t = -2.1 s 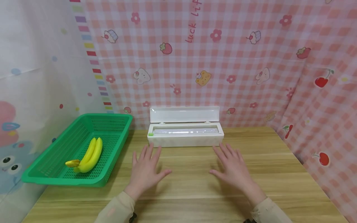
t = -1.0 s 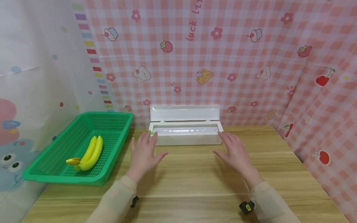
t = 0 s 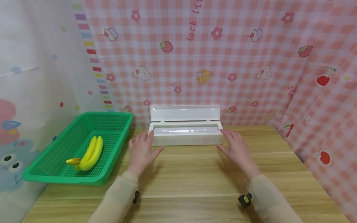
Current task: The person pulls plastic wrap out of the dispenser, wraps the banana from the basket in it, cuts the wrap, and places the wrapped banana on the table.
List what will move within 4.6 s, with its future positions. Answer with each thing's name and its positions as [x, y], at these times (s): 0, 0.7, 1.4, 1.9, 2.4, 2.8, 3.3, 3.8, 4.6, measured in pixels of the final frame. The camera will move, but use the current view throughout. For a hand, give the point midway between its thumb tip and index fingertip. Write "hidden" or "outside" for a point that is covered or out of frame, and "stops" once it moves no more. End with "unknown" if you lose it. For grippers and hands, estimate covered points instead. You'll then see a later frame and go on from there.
left hand: [159, 138] [157, 134] [158, 129] stops
right hand: [216, 136] [216, 129] [214, 126] [213, 125] [212, 126] stops

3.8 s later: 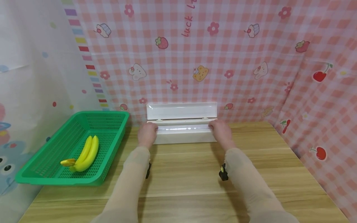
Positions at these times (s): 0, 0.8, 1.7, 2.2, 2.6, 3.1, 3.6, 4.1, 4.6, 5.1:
left hand: [156, 130] [158, 128] [156, 127] [154, 126] [154, 125] [154, 125] [153, 124] [153, 124] [154, 122] [153, 121]
right hand: [208, 126] [208, 125] [208, 124] [209, 122] [209, 122] [210, 120] [210, 120] stops

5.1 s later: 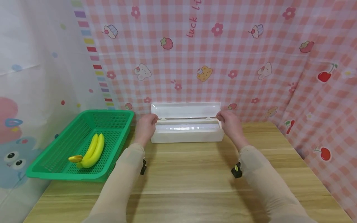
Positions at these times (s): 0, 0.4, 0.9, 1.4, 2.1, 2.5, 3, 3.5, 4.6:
clear plastic wrap: [187, 123] [187, 122] [187, 121] [187, 120] [187, 119] [187, 118] [188, 117] [188, 115] [188, 113]
left hand: [157, 120] [156, 119] [156, 117] [155, 116] [154, 113] [154, 112] [152, 109] [153, 106] [151, 100]
right hand: [215, 117] [216, 116] [217, 115] [218, 113] [219, 111] [220, 109] [221, 106] [222, 103] [226, 98]

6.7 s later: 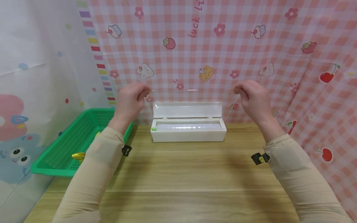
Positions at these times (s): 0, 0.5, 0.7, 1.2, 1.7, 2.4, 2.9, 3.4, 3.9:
left hand: [150, 91] [149, 90] [149, 90] [148, 89] [148, 89] [147, 87] [145, 89] [143, 96] [144, 104]
right hand: [233, 89] [234, 88] [235, 87] [237, 86] [238, 86] [240, 84] [241, 85] [244, 94] [245, 104]

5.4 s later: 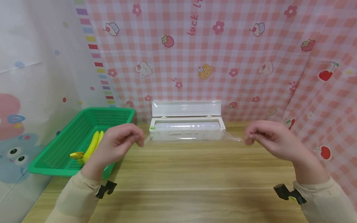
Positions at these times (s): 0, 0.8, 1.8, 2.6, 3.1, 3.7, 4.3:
clear plastic wrap: [191, 133] [190, 148] [189, 160] [189, 165] [189, 166] stops
left hand: [144, 137] [144, 161] [149, 184] [153, 196] [153, 198] [154, 200] [155, 201]
right hand: [244, 138] [239, 165] [230, 188] [226, 196] [225, 201] [228, 205] [224, 177]

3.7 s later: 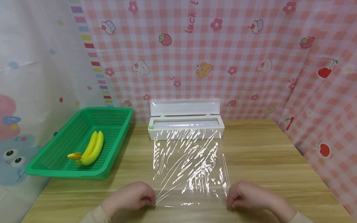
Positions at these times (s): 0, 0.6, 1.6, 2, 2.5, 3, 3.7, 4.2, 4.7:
left hand: [153, 200] [154, 201] [156, 199] [157, 187] [156, 174] [153, 165] [134, 153] [117, 148] [99, 145]
right hand: [227, 204] [224, 176] [219, 169] stops

